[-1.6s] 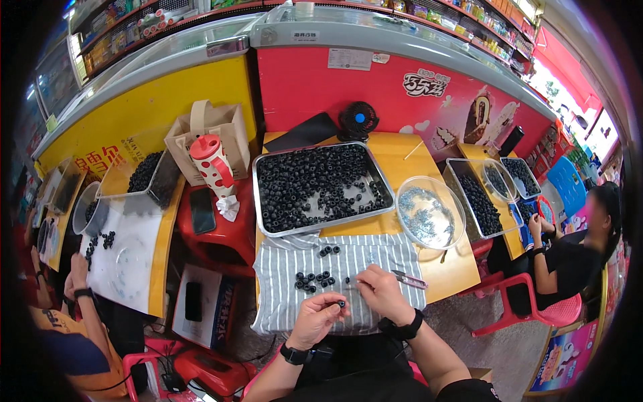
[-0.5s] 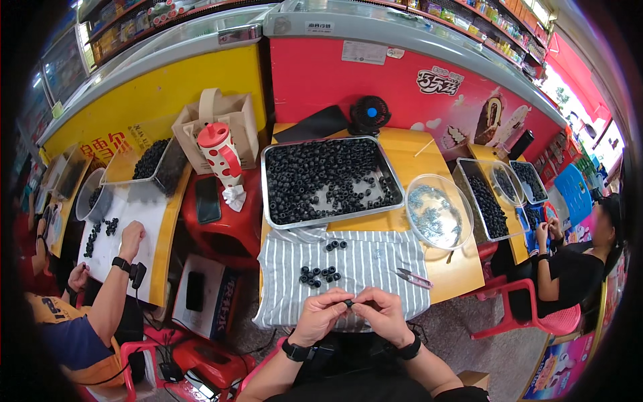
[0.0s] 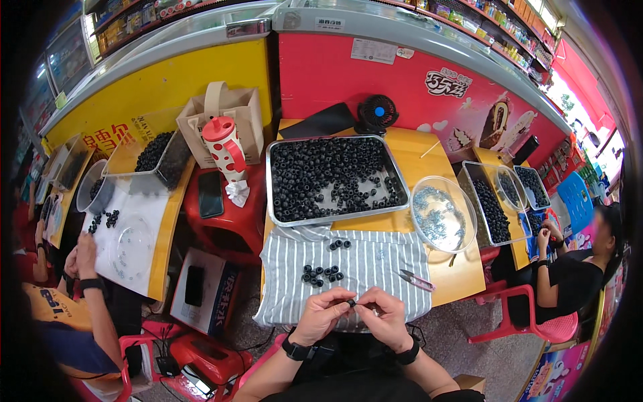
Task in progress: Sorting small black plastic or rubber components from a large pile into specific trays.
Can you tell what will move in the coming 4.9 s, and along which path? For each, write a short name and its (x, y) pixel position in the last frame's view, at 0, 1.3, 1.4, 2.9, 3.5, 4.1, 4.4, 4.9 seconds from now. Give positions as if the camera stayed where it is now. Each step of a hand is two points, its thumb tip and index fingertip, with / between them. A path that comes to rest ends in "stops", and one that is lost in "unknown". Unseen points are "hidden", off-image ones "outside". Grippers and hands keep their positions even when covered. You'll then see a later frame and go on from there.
small black ring component: (352, 303) (339, 311) (338, 309) hidden hidden hidden hidden hidden
small black ring component: hidden hidden hidden hidden (327, 270) (340, 290) (347, 300) hidden
left hand: (346, 305)/(352, 296) (338, 307)/(347, 294) (335, 306)/(343, 294) (346, 311)/(355, 313) (347, 309)/(356, 308) (341, 299)/(352, 288) (340, 300)/(348, 294) (352, 298)/(356, 290)
right hand: (358, 307)/(359, 305) (343, 317)/(343, 305) (340, 317)/(340, 305) (503, 230)/(509, 222) (336, 271)/(333, 266) (354, 307)/(352, 298) (386, 261)/(385, 256) (376, 268)/(376, 266)

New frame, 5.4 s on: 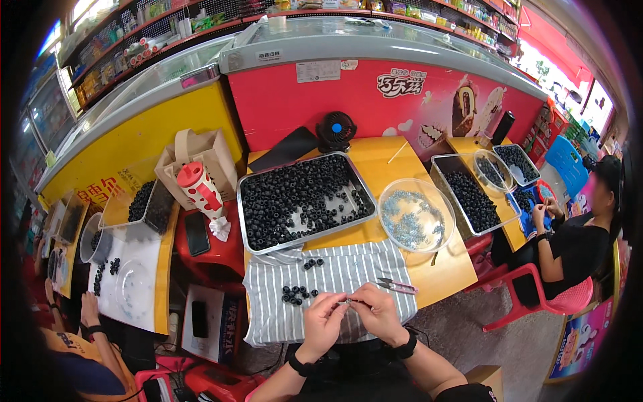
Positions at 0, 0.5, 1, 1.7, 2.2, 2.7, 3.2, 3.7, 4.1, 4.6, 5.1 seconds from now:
left hand: (344, 306)/(346, 295) (344, 305)/(349, 299) (343, 305)/(345, 302) (351, 305)/(351, 297) (349, 304)/(351, 303) (348, 305)/(349, 304) (350, 311)/(350, 310) (319, 289)/(321, 282) (335, 310)/(334, 301) (338, 313)/(344, 302) (335, 315)/(340, 308)
right hand: (353, 303)/(350, 298) (356, 305)/(352, 300) (356, 306)/(351, 302) (358, 304)/(354, 300) (359, 308)/(357, 304) (362, 307)/(361, 302) (362, 311)/(361, 309) (364, 310)/(366, 310) (363, 317)/(364, 311) (362, 309)/(361, 305) (345, 314)/(345, 311)

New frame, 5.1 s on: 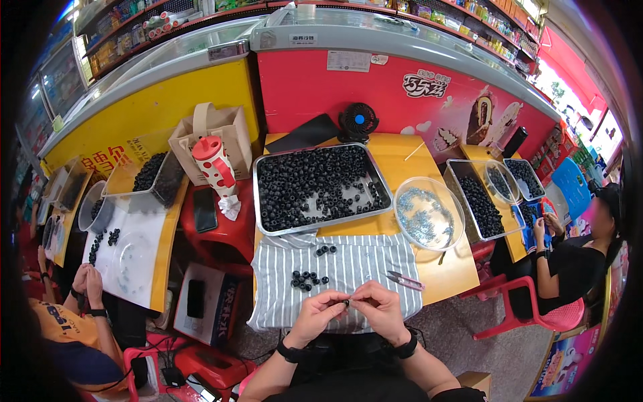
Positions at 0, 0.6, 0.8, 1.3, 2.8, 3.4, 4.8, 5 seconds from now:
small black ring component: (347, 303) (335, 297) (338, 298) (336, 296) (340, 295) (338, 296) stops
handful of black components: hidden hidden hidden hidden (316, 222) (316, 213) (334, 261) (334, 261)
left hand: (343, 305)/(348, 297) (333, 302)/(337, 294) (336, 302)/(340, 294) (330, 299)/(335, 290) (333, 298)/(341, 291) (331, 296)/(339, 289) (328, 298)/(334, 290) unknown
right hand: (354, 304)/(354, 301) (343, 312)/(336, 303) (346, 312)/(339, 300) (354, 284)/(348, 277) (305, 230)/(317, 223) (308, 219)/(318, 216) (353, 296)/(362, 289) (356, 291)/(363, 285)

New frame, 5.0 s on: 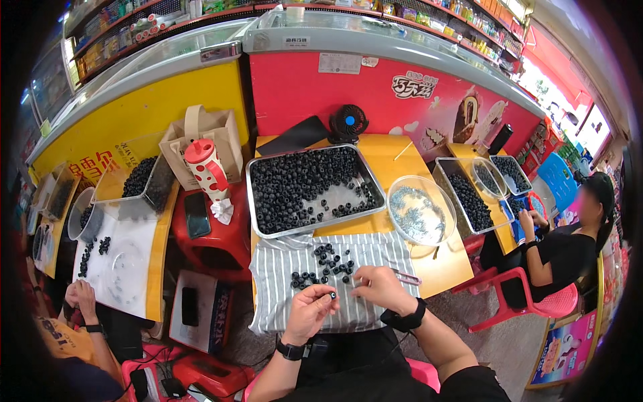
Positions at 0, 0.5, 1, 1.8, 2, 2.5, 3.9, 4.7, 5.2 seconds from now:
small black ring component: (336, 297) (341, 305) (342, 305) (342, 307) (342, 309) (337, 317) hidden hidden hidden
right hand: (355, 290)/(361, 283) (358, 300)/(359, 295) (348, 310)/(351, 305) (349, 311)/(350, 309) (345, 315)/(344, 307) (339, 322)/(334, 316) (358, 284)/(358, 281) (348, 313)/(346, 306) (366, 271)/(370, 269)

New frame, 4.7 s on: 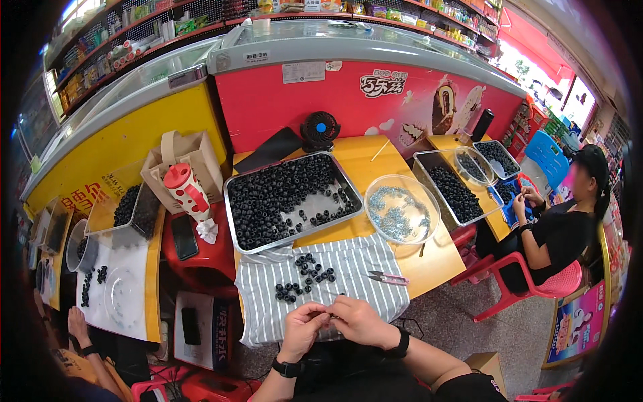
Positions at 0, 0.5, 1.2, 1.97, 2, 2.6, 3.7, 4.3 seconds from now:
small black ring component: (330, 316) (320, 309) (316, 307) (316, 309) stops
left hand: (325, 315)/(326, 308) (312, 308)/(320, 304) (310, 305)/(320, 303) (315, 310)/(321, 302) stops
right hand: (334, 320)/(331, 313) (351, 277)/(354, 274) (323, 312)/(321, 308) (324, 315)/(319, 308) (323, 315)/(318, 309) (322, 316)/(322, 312) (347, 300)/(347, 296) (342, 304)/(342, 300)

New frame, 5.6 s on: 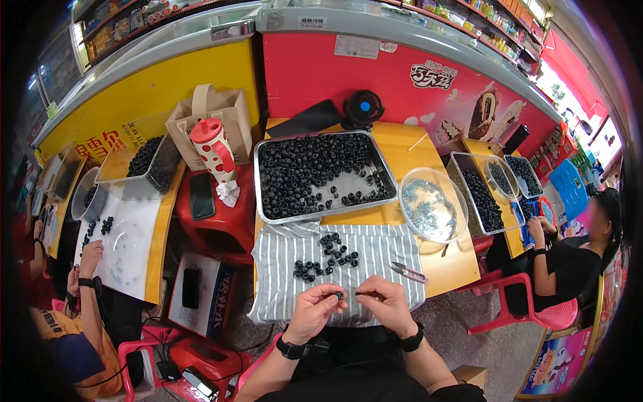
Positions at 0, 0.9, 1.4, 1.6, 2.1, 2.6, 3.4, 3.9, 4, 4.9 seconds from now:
small black ring component: (340, 295) (344, 307) (348, 306) (349, 305) hidden hidden hidden hidden hidden hidden
left hand: (333, 298)/(340, 289) (340, 304)/(346, 284) (334, 307)/(340, 289) (334, 303)/(341, 284) (338, 297)/(348, 290) (339, 295)/(349, 286) (338, 296)/(343, 285) (345, 290)/(349, 281) (347, 291)/(350, 281) (361, 293)/(364, 286)
right hand: (359, 299)/(359, 294) (342, 317)/(341, 303) (336, 319)/(340, 310) (349, 311)/(351, 301) (447, 237)/(449, 230) (347, 249)/(347, 245) (375, 250)/(378, 246) (365, 289)/(369, 285) (364, 290)/(368, 287) (369, 295)/(369, 292)

